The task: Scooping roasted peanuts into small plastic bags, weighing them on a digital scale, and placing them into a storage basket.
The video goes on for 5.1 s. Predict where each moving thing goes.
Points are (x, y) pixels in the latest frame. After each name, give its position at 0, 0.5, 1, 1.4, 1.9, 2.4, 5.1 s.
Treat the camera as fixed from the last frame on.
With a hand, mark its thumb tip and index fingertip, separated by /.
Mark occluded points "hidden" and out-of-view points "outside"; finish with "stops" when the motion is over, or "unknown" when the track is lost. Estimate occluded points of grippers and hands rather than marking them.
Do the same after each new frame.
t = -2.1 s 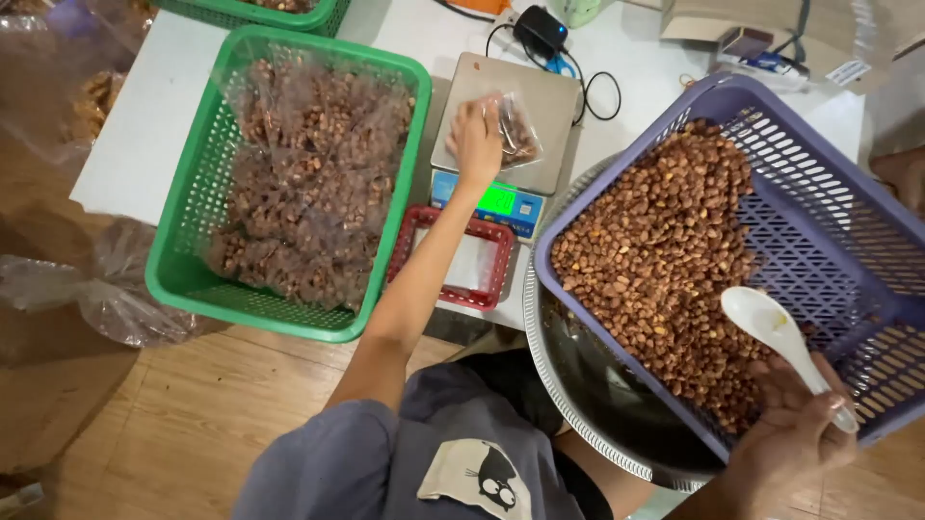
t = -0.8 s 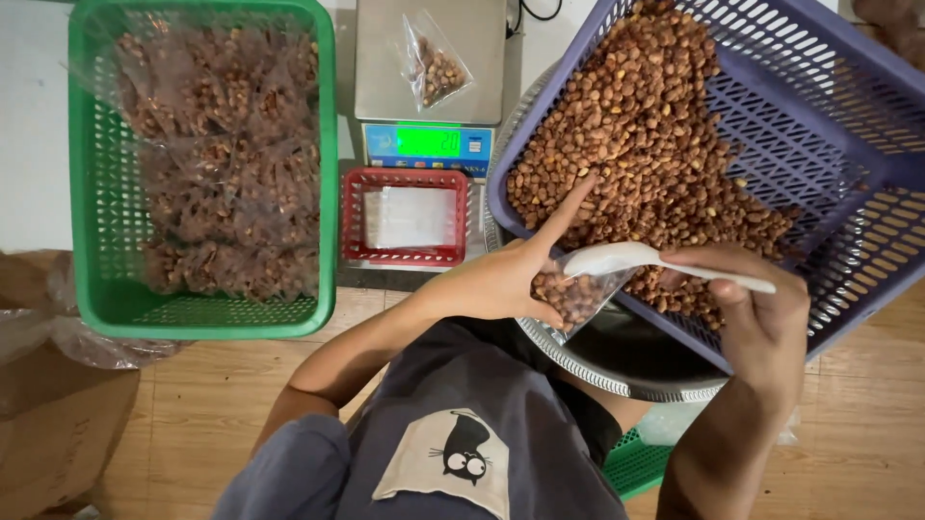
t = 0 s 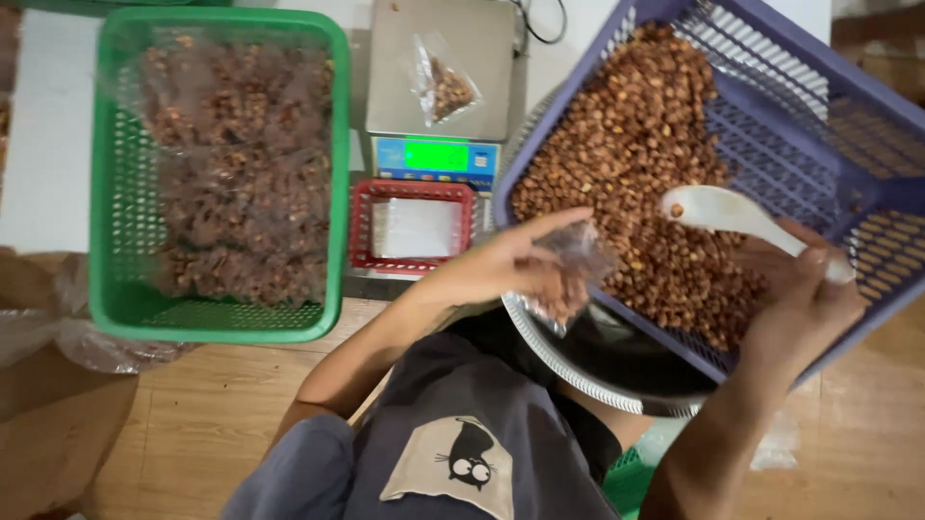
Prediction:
white plastic spoon: (740, 217) (745, 240) (726, 226) (688, 269) (651, 280) (682, 279) (717, 263)
small clear peanut bag: (567, 277) (458, 75) (453, 82) (447, 91) (447, 91) (447, 91) hidden
small clear peanut bag: (447, 87) (407, 90) (451, 121) (583, 297) (581, 317) (581, 317) hidden
left hand: (559, 288)/(589, 212) (435, 57)/(437, 63) (493, 150)/(412, 36) (576, 343)/(606, 194) (589, 348)/(613, 193) (580, 342)/(617, 205) (251, 204)/(175, 139)
right hand: (820, 244)/(778, 226) (797, 259)/(781, 245) (783, 252)/(763, 233) (786, 295)/(732, 265) (726, 293)/(680, 277) (769, 258)/(719, 266) (750, 277)/(738, 264)

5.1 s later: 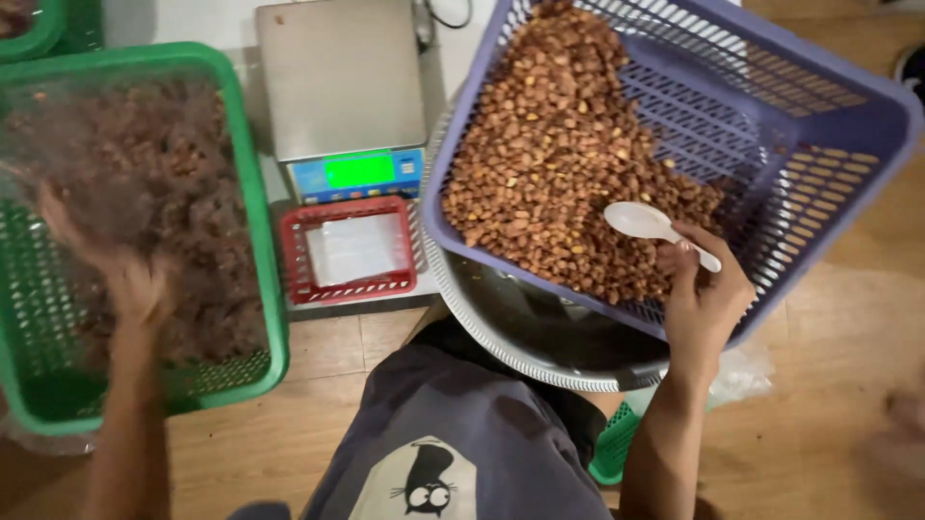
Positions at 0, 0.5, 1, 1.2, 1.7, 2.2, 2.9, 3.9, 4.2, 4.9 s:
white plastic spoon: (656, 228) (653, 225) (653, 162) (646, 189) (629, 116) (748, 221) (630, 209) (656, 193) (669, 72) (690, 221)
small clear peanut bag: hidden hidden hidden hidden hidden hidden hidden (580, 202) (459, 126) (334, 78)
left hand: (169, 253)/(60, 201) (199, 210)/(128, 167) (328, 250)/(325, 220) (383, 274)/(377, 245) (370, 261)/(378, 248) (363, 263)/(370, 244) (361, 252)/(363, 246) (601, 233)/(606, 131) (452, 92)/(405, 19) (367, 245)/(380, 212)
right hand: (689, 238)/(677, 226) (688, 228)/(678, 219) (678, 174)/(663, 158) (680, 199)/(662, 181) (648, 132)/(640, 112) (755, 240)/(757, 221) (664, 211)/(632, 208) (675, 231)/(665, 197) (682, 105)/(680, 96) (726, 236)/(720, 221)

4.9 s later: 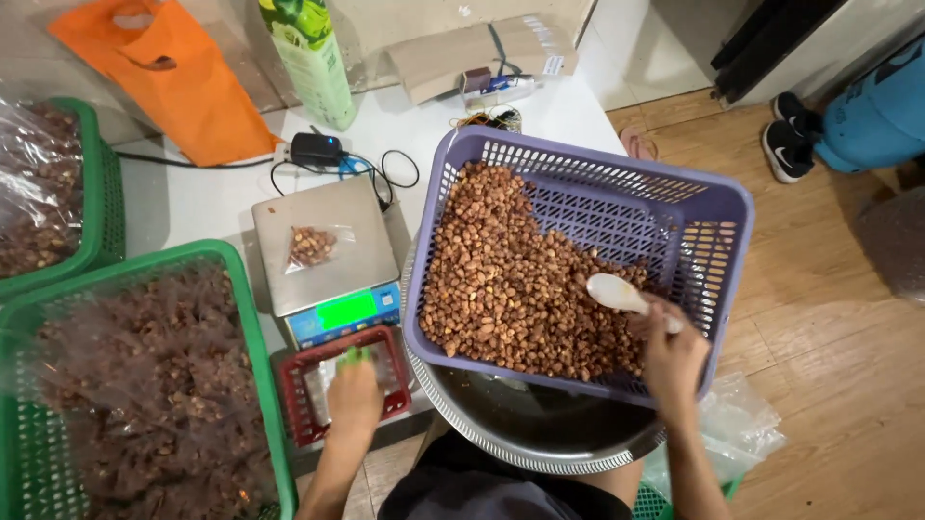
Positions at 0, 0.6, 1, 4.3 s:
white plastic spoon: (629, 299) (574, 289) (604, 304) (662, 299)
small clear peanut bag: hidden hidden (447, 284) (333, 263)
left hand: (359, 379)/(368, 346) (374, 384)/(373, 373) (478, 308)/(459, 312) (131, 403)/(112, 410)
right hand: (660, 306)/(652, 295) (613, 292)/(587, 288) (647, 303)/(625, 295) (674, 332)/(690, 304)

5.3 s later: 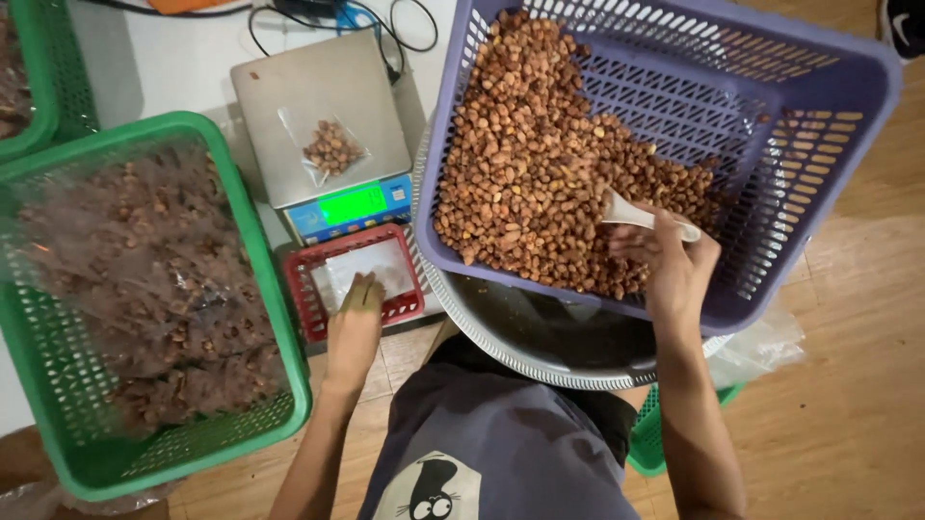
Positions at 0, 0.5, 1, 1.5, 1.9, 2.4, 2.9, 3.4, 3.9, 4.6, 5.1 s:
white plastic spoon: (630, 214) (623, 211) (657, 187) (646, 211) (655, 206) (680, 188) (639, 178) (595, 194) (600, 218) (635, 173) (683, 197)
small clear peanut bag: (330, 147) (330, 147) (330, 147) (286, 151) (59, 206) hidden hidden hidden hidden hidden hidden
small clear peanut bag: hidden (450, 191) (542, 193) (333, 135) (330, 139) (330, 139) (330, 139) (330, 139) (330, 139) (330, 139) (262, 114)
small clear peanut bag: hidden hidden hidden hidden hidden hidden hidden hidden (380, 238) (392, 182) (335, 138)
left hand: (378, 296)/(381, 287) (462, 222)/(454, 224) (570, 236)/(545, 142) (303, 111)/(297, 104) (76, 192)/(12, 202) (75, 275)/(29, 274) (385, 304)/(371, 270) (373, 297)/(373, 282) (395, 255)/(376, 254) (363, 158)/(395, 153) (237, 114)/(243, 96)
right hand: (663, 214)/(634, 206) (673, 214)/(643, 203) (696, 246)/(694, 203) (687, 219)/(675, 209) (698, 219)/(692, 211) (725, 204)/(715, 186) (673, 192)/(652, 179) (635, 200)/(608, 192) (648, 218)/(624, 212) (671, 228)/(664, 179) (710, 237)/(709, 204)

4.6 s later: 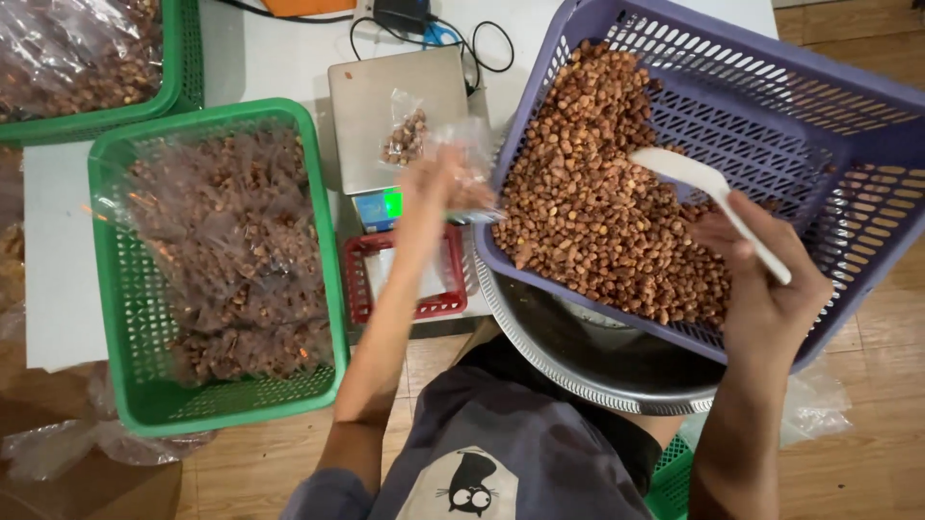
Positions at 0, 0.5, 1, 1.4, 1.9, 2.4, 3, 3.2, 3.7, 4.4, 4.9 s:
white plastic spoon: (708, 188) (747, 225) (731, 213) (718, 139) (689, 243) (657, 222) (662, 241) (662, 227) (671, 242) (712, 253) (676, 251)
small clear peanut bag: (406, 134) (357, 103) hidden hidden hidden hidden hidden hidden hidden hidden hidden
small clear peanut bag: (465, 176) (416, 133) (416, 133) (416, 133) (416, 133) (416, 133) (416, 133) (416, 133) (416, 133) (374, 141) (281, 131)
small clear peanut bag: hidden hidden hidden hidden hidden (415, 244) (562, 218) (567, 199) (593, 237) (416, 144) (412, 141)
left hand: (448, 148)/(472, 151) (336, 100)/(345, 85) (140, 263)/(140, 258) (258, 210)/(171, 191) (416, 294)/(418, 283) (418, 264)/(398, 257) (592, 235)/(571, 232) (570, 215)/(554, 212) (609, 257)/(614, 201) (404, 115)/(403, 124) (284, 121)/(205, 108)
right hand: (740, 242)/(737, 198) (773, 265)/(774, 235) (760, 253)/(758, 235) (744, 161)/(742, 144) (719, 254)/(697, 239) (707, 232)/(679, 225) (710, 235)/(678, 231) (719, 222)/(685, 226) (705, 246)/(683, 229) (747, 274)/(737, 247) (712, 265)/(694, 240)

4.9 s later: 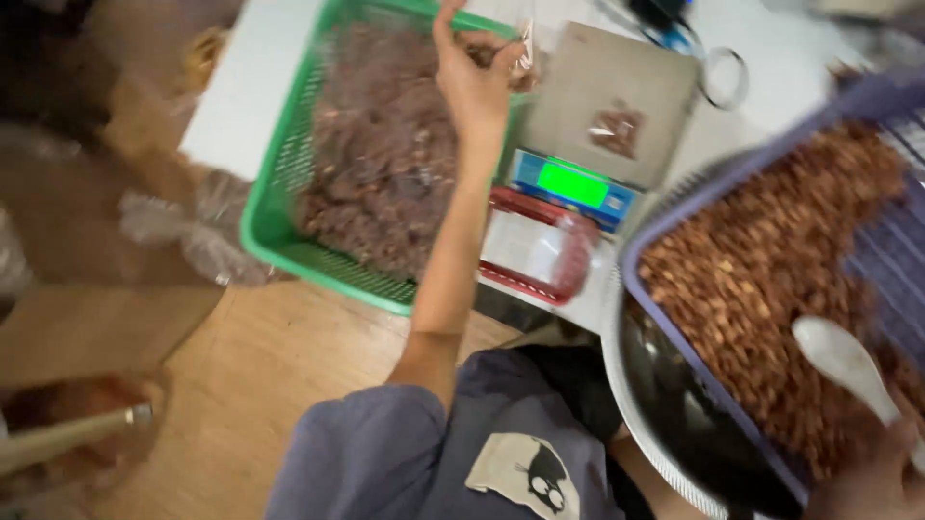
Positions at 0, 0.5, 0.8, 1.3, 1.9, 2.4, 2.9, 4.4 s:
white plastic spoon: (853, 373) (846, 368) outside (877, 233) (866, 393) (823, 314) (892, 389) (835, 354)
small clear peanut bag: (616, 130) (616, 130) (616, 130) (616, 130) (616, 130) (616, 130) (616, 130) (583, 113)
small clear peanut bag: (572, 248) (572, 248) (572, 248) (572, 248) (538, 194) (619, 228) (776, 246) (619, 136)
left hand: (521, 50)/(465, 2) (308, 98)/(317, 97) (345, 98)/(285, 49) (533, 224)/(527, 226) (515, 205)/(524, 198) (604, 222)/(603, 207) (760, 277)/(754, 270) (617, 91)/(606, 109)
right hand: (895, 408)/(880, 373) (884, 418)/(879, 385) outside (891, 260)/(885, 239) (913, 427)/(885, 404) (890, 349)/(846, 331) outside/(915, 412) (875, 391)/(856, 366)

